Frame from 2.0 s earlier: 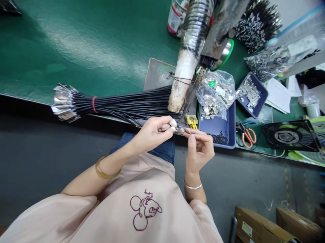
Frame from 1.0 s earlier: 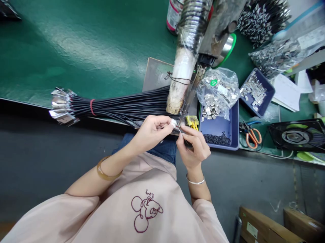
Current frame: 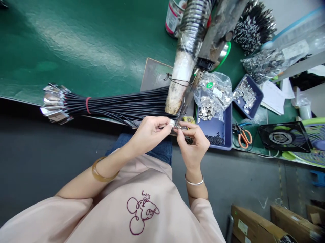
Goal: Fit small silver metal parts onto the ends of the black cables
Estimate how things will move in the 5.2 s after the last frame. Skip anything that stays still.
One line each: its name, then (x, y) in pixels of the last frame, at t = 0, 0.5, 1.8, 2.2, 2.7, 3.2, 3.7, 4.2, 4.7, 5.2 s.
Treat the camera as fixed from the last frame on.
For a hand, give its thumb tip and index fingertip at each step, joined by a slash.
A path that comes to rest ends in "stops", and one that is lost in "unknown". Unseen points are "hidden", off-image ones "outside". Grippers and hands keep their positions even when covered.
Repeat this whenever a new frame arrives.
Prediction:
small silver metal connector: (177, 126) (177, 126) (175, 126) (175, 126) (175, 128) (175, 129) (176, 144) (174, 137) (177, 145) (177, 133)
left hand: (174, 124)/(166, 135) (175, 123)/(169, 134) (172, 127)/(172, 129) (173, 126)/(173, 128) (172, 128)/(173, 129) (172, 128)/(173, 129) (170, 143)/(170, 148) (164, 143)/(165, 147) (172, 142)/(166, 149) (171, 136)/(169, 137)
right hand: (180, 131)/(179, 134) (179, 130)/(179, 133) (178, 130)/(177, 132) (178, 130)/(178, 132) (176, 133)/(176, 136) (176, 134)/(176, 138) (178, 139)/(180, 141) (171, 144)/(170, 148) (198, 130)/(198, 131) (183, 136)/(181, 135)

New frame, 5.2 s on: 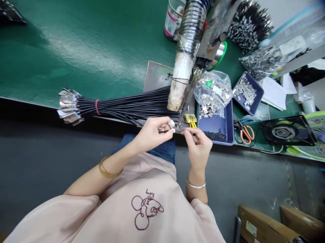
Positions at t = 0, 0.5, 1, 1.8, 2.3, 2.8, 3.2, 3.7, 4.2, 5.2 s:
thin solder wire: (184, 124) hidden hidden hidden hidden (181, 126) (191, 124) (203, 122) (213, 120) hidden
left hand: (174, 132)/(172, 133) (172, 133)/(170, 135) (171, 133)/(170, 135) (174, 132)/(173, 134) (174, 128)/(173, 131) (174, 127)/(174, 131) (176, 125)/(176, 128) (176, 127)/(175, 132) (169, 135)/(169, 137) (175, 131)/(174, 136)
right hand: (186, 131)/(184, 131) (181, 130)/(177, 135) (181, 130)/(177, 135) (202, 132)/(205, 126) (183, 130)/(183, 132) (183, 129)/(184, 132) (183, 126)/(184, 129) (184, 131)/(184, 133) (210, 122)/(213, 125) (185, 131)/(184, 133)

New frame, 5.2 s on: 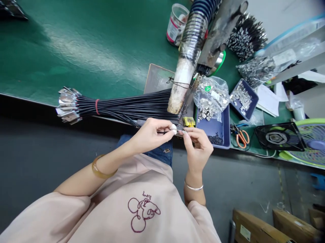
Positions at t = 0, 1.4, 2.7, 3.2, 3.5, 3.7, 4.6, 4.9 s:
small silver metal connector: (180, 132) (180, 130) (180, 124) (181, 123) (182, 122) (181, 125) stops
left hand: (175, 133)/(173, 138) (177, 131)/(176, 136) (176, 125)/(172, 131) stops
right hand: (184, 134)/(183, 135) (184, 136)/(183, 135) (180, 131)/(177, 131) (179, 132)/(177, 133) (179, 130)/(178, 130) (178, 133)/(177, 134) (180, 128)/(180, 131) (181, 129)/(181, 133)

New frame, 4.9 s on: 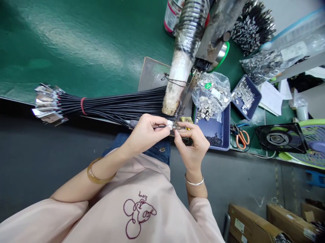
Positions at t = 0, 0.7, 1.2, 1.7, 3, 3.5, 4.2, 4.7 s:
small silver metal connector: (175, 126) (176, 126) (177, 128) (175, 126) (173, 129) (173, 129) (174, 131) (176, 139)
thin solder wire: hidden hidden (184, 119) hidden hidden hidden hidden (188, 126)
left hand: (171, 129)/(168, 135) (171, 129)/(170, 135) (170, 131)/(170, 138) (171, 127)/(168, 136) (169, 131)/(171, 133) (170, 130)/(171, 133) (171, 131)/(169, 133) (165, 142)/(168, 146)
right hand: (177, 132)/(177, 136) (177, 133)/(177, 138) (184, 136)/(184, 135) (177, 131)/(177, 132) (177, 133)/(175, 134) (176, 134)/(174, 137) (177, 136)/(176, 139) (188, 138)/(189, 139)

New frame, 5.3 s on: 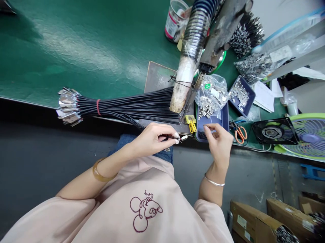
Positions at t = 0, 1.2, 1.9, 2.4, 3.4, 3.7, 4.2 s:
small silver metal connector: (184, 138) (181, 127) (181, 127) (183, 130) (180, 125) (181, 132) hidden
thin solder wire: (210, 120) hidden hidden (191, 121) (202, 124) (206, 126) (205, 119)
left hand: (177, 139)/(178, 141) (175, 132)/(172, 135) (175, 133)/(173, 137) (179, 132)/(179, 135) (176, 127)/(176, 131) (175, 133)/(175, 137) (168, 128)/(169, 130)
right hand: (203, 128)/(203, 129) (185, 130)/(181, 134) (181, 130)/(181, 137) (192, 134)/(193, 132) (183, 128)/(184, 129) (218, 141)/(218, 141) (206, 122)/(208, 124)

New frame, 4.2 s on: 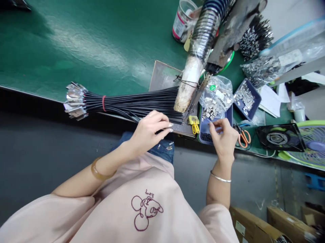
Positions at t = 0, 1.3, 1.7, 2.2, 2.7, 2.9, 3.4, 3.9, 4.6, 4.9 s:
small silver metal connector: hidden (184, 128) (182, 130) (182, 128) (185, 126) (184, 125) (187, 121) (185, 124) stops
thin solder wire: (209, 120) hidden hidden hidden (191, 128) hidden hidden hidden hidden hidden
left hand: (171, 127)/(172, 129) (182, 131)/(179, 135) (182, 134)/(176, 139) (180, 133)/(176, 138) (180, 131)/(178, 134) (181, 126)/(177, 133) (182, 123)/(181, 128) (181, 127)/(178, 133) stops
right hand: (210, 123)/(212, 126) (185, 132)/(184, 131) (183, 133)/(182, 132) (184, 133)/(182, 132) (190, 133)/(192, 134) (187, 132)/(188, 133) (185, 130)/(185, 131) (187, 131)/(187, 132) (186, 128)/(186, 129) (187, 130)/(187, 132)

